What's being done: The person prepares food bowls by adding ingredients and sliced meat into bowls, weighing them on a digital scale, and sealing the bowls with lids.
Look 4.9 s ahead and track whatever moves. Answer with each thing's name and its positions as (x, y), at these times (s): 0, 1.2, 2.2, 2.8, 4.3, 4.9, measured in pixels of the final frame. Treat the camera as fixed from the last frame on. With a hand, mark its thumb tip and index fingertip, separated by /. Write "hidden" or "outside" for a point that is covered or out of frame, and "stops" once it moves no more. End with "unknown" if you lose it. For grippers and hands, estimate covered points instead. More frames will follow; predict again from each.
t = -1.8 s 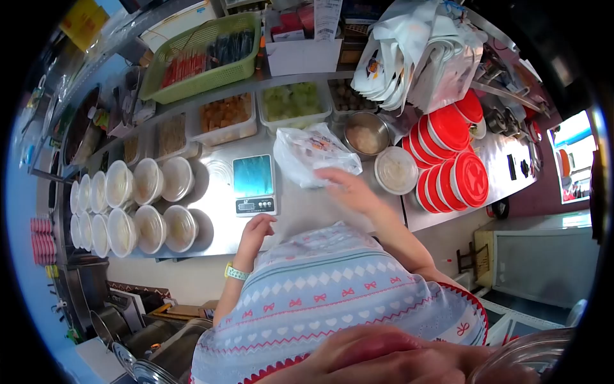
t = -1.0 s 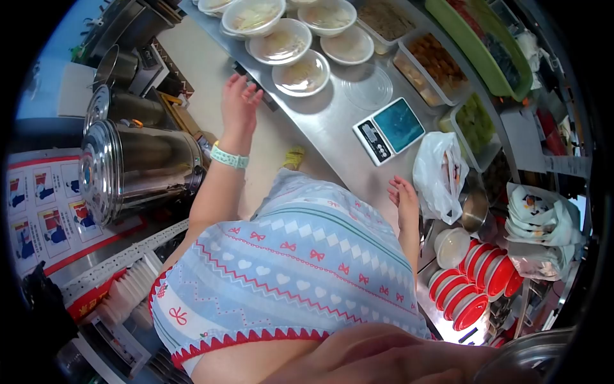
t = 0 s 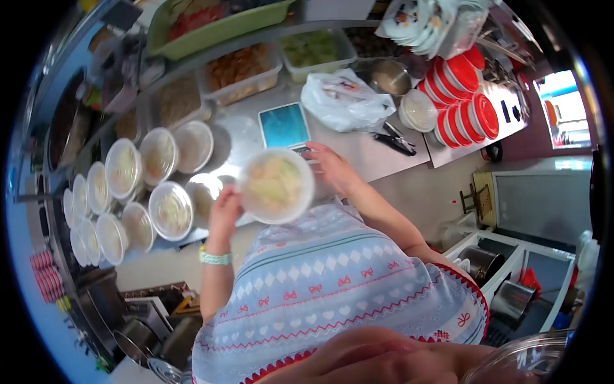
white bowl of noodles and vegetables: (276, 186) (362, 148) (348, 151) (286, 127) stops
clear round plastic lid: (276, 184) (355, 157) (252, 178) (244, 172) stops
left hand: (237, 194)/(239, 191) (326, 160)/(328, 158) (260, 200)/(264, 196) (266, 192)/(263, 183) (261, 186)/(260, 180) (264, 180)/(264, 175)
right hand: (320, 151)/(306, 148) (384, 147)/(382, 143) (372, 151)/(365, 138) (310, 131)/(312, 119) (286, 65)/(284, 59) (297, 74)/(294, 72)

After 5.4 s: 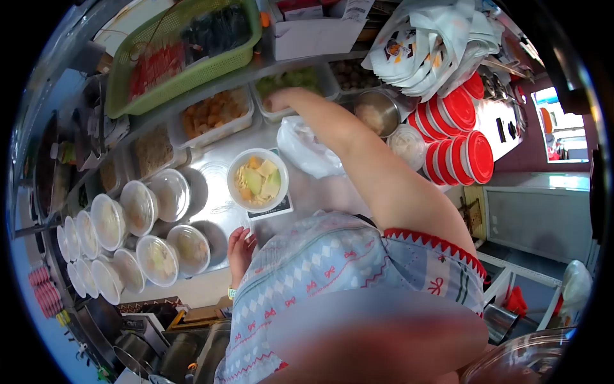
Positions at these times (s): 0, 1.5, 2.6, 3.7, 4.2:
bunch of pale green vegetable slices: hidden (293, 93) (258, 172) (259, 184) (258, 181)
left hand: (241, 236)/(242, 229) (234, 225)/(236, 215) (242, 243)/(243, 234) unknown
right hand: (275, 118)/(267, 108) (274, 89)/(280, 85) (267, 176)/(267, 165) (258, 185)/(256, 180) (269, 179)/(256, 172)

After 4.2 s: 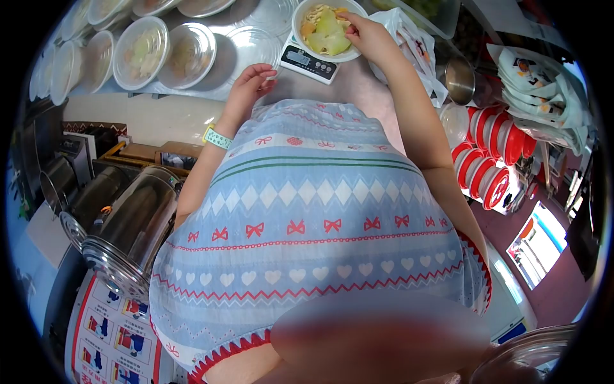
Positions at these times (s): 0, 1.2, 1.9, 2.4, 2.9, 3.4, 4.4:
pale green vegetable slice: hidden outside (353, 7) (337, 17) (330, 22) stops
right hand: (350, 36)/(341, 22) outside (362, 5)/(359, 7) (346, 14)/(343, 10) (484, 291)/(479, 271) (443, 114)/(426, 99) (392, 0)/outside

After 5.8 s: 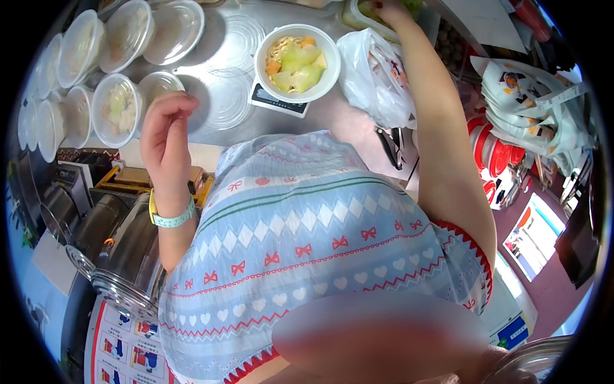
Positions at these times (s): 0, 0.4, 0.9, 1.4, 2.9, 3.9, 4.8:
pale green vegetable slice: hidden (391, 9) (394, 8) (322, 43) (295, 60) stops
left hand: (180, 119)/(190, 105) (185, 117)/(196, 103) (187, 121)/(198, 111) (191, 131)/(202, 122) (229, 171)/(233, 164) (69, 195)/(70, 191) (28, 171)/(28, 165)
right hand: (371, 10)/(372, 3) (387, 6)/(387, 1) (404, 7)/(402, 6) (324, 38)/(320, 34) (308, 120)/(301, 103) (106, 59)/(103, 48) unknown

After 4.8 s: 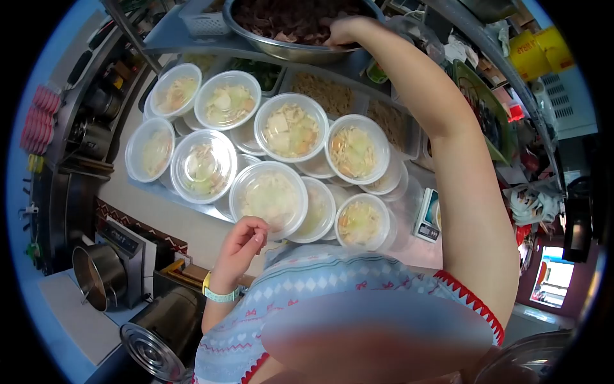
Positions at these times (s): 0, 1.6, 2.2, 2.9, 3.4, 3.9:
handful of sliced meat: (328, 36) hidden (455, 216) (454, 219) stops
left hand: (261, 236)/(266, 229) (340, 249)/(342, 244) (435, 275)/(432, 270) (438, 281)/(437, 276) (435, 284)/(435, 279) (417, 289)/(419, 283)
right hand: (325, 45)/(321, 21) (478, 172)/(476, 167) (463, 222)/(465, 209) (465, 228)/(463, 224) (457, 225)/(456, 217) (464, 213)/(460, 210)

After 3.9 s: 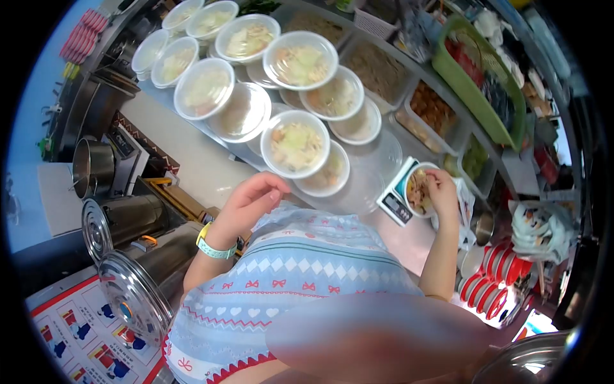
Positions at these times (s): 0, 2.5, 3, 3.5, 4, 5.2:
handful of sliced meat: hidden hidden (446, 201) (433, 196) (446, 204) (449, 204)
left hand: (278, 197)/(286, 192) (287, 161)/(293, 160) (369, 219)/(374, 217) (374, 230)/(379, 228) (373, 224)/(379, 222) (444, 178)/(458, 183)
right hand: (431, 176)/(427, 171) (495, 127)/(490, 124) (454, 200)/(456, 193) (432, 197)/(435, 188) (455, 197)/(452, 193) (465, 192)/(464, 187)

